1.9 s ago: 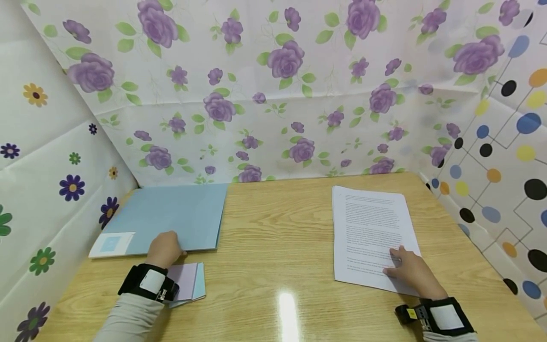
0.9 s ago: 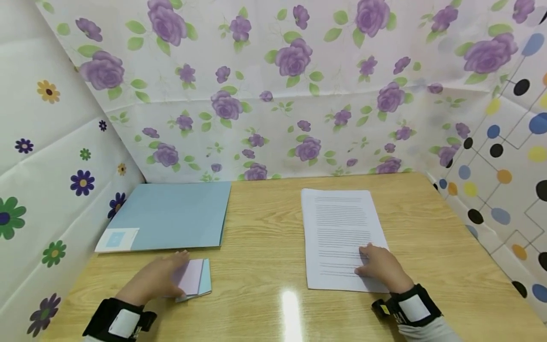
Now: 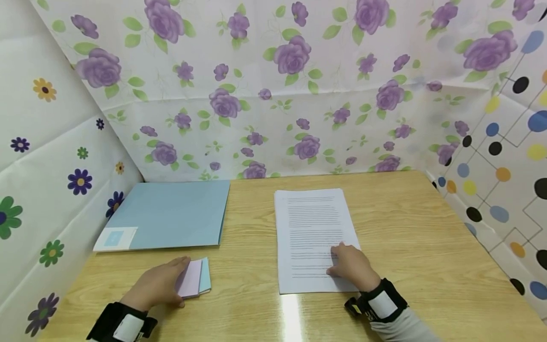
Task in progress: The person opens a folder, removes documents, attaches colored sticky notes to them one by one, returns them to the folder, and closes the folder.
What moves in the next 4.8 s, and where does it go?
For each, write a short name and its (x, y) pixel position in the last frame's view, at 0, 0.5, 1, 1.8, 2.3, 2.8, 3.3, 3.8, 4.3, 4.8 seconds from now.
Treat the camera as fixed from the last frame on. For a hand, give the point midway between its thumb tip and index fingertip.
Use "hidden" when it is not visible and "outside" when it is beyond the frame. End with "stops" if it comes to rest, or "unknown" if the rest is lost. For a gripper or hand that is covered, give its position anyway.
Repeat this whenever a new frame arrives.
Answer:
purple sticky note pad: (188, 278) (189, 278) (202, 264) (270, 229) (284, 228) (288, 239) (289, 246) (293, 246) (297, 240) (302, 234)
single purple sticky note: hidden hidden hidden hidden hidden hidden (279, 240) (283, 236) (281, 232) (277, 227)
left hand: (187, 278) (187, 279) (201, 265) (267, 228) (282, 227) (286, 234) (278, 229) (281, 231) (277, 226) (270, 219)
right hand: (326, 261) (326, 262) (325, 258) (284, 246) (284, 233) (288, 237) (292, 238) (300, 237) (306, 234) (312, 229)

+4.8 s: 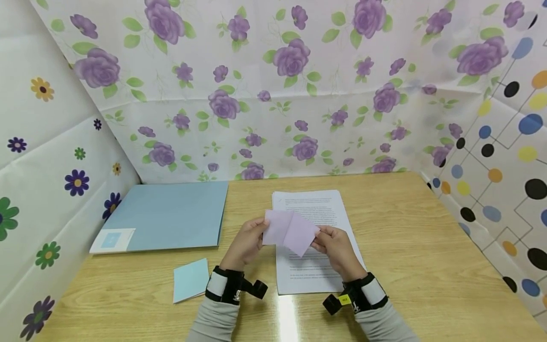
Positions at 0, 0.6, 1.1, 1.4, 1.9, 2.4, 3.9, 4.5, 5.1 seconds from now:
purple sticky note pad: (301, 235) (306, 229) (322, 223) (356, 212) (420, 219) (441, 236) stops
single purple sticky note: (276, 227) (271, 219) (258, 213) (260, 214) (264, 215) (269, 218) (289, 206) (306, 228) (300, 229)
left hand: (270, 220) (260, 212) (249, 208) (253, 211) (258, 212) (263, 214) (283, 212) (301, 231) (287, 217)
right hand: (311, 230) (318, 225) (336, 222) (366, 217) (426, 226) (454, 243) (319, 208) (311, 217) (310, 217)

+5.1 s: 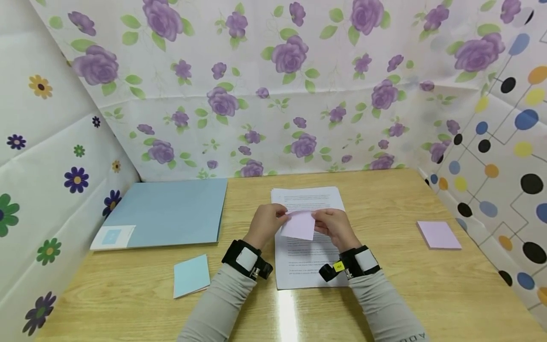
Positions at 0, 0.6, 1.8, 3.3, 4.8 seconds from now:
single purple sticky note: (299, 225) (302, 229) (294, 236) stops
left hand: (286, 213) (286, 220) (278, 228) (290, 234) (283, 234)
right hand: (309, 213) (309, 218) (301, 226) (288, 236) (295, 236)

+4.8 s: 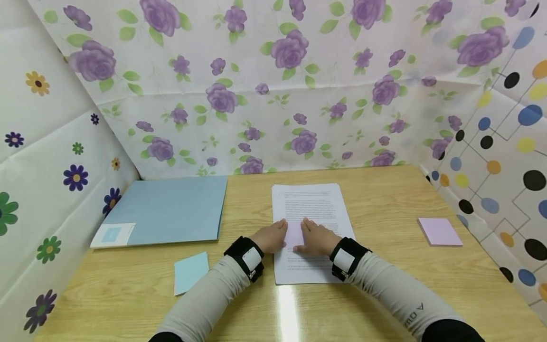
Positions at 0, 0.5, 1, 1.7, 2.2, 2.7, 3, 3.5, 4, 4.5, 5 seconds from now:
blue sticky note pad: (191, 272) (191, 272) (191, 272) (202, 270) (204, 266) (220, 268) (238, 258) (263, 237) (273, 236) (281, 233) (286, 235)
left hand: (283, 231) (260, 223) (202, 263) (198, 270) (200, 266) (222, 258) (235, 244) (253, 223) (262, 225) (261, 229) (258, 228)
right hand: (296, 234) (270, 229) (249, 253) unknown

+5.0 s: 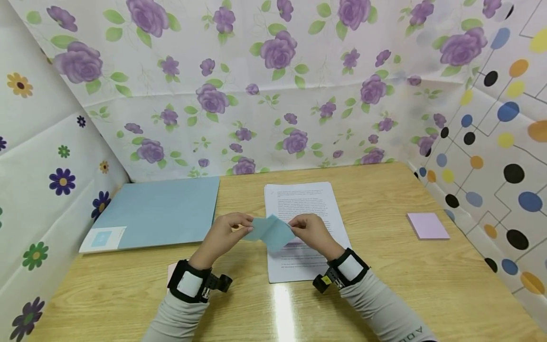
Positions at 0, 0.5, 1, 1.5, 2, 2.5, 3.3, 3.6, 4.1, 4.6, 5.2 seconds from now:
blue sticky note pad: (279, 234) (287, 234) (296, 229) (316, 218) (363, 204) (417, 211) (427, 223) stops
single blue sticky note: (257, 229) (261, 228) (264, 224) (260, 227) (259, 227) (261, 228) (264, 229) (268, 228) (285, 215) (303, 217) (310, 226)
left hand: (251, 228) (251, 227) (247, 229) (247, 229) (246, 230) (247, 231) (250, 232) (255, 231) (269, 222) (284, 221) (298, 223)
right hand: (285, 228) (295, 226) (306, 226) (328, 218) (372, 208) (421, 219) (446, 229) (440, 223) (359, 203) (315, 218) (319, 217)

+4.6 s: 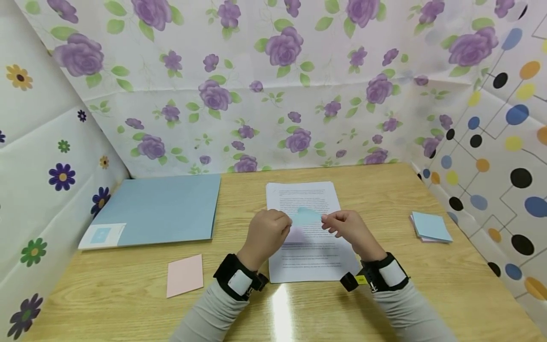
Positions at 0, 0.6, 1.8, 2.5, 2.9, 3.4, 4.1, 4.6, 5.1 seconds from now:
single blue sticky note: (306, 218) (313, 226) (320, 228) (319, 232) stops
left hand: (286, 221) (301, 223) (302, 216) (301, 220) (301, 219) (301, 218) (313, 230) (308, 227) (306, 229)
right hand: (318, 218) (322, 218) (326, 216) (324, 221) (324, 221) (324, 221) (309, 229) (311, 231) (319, 231)

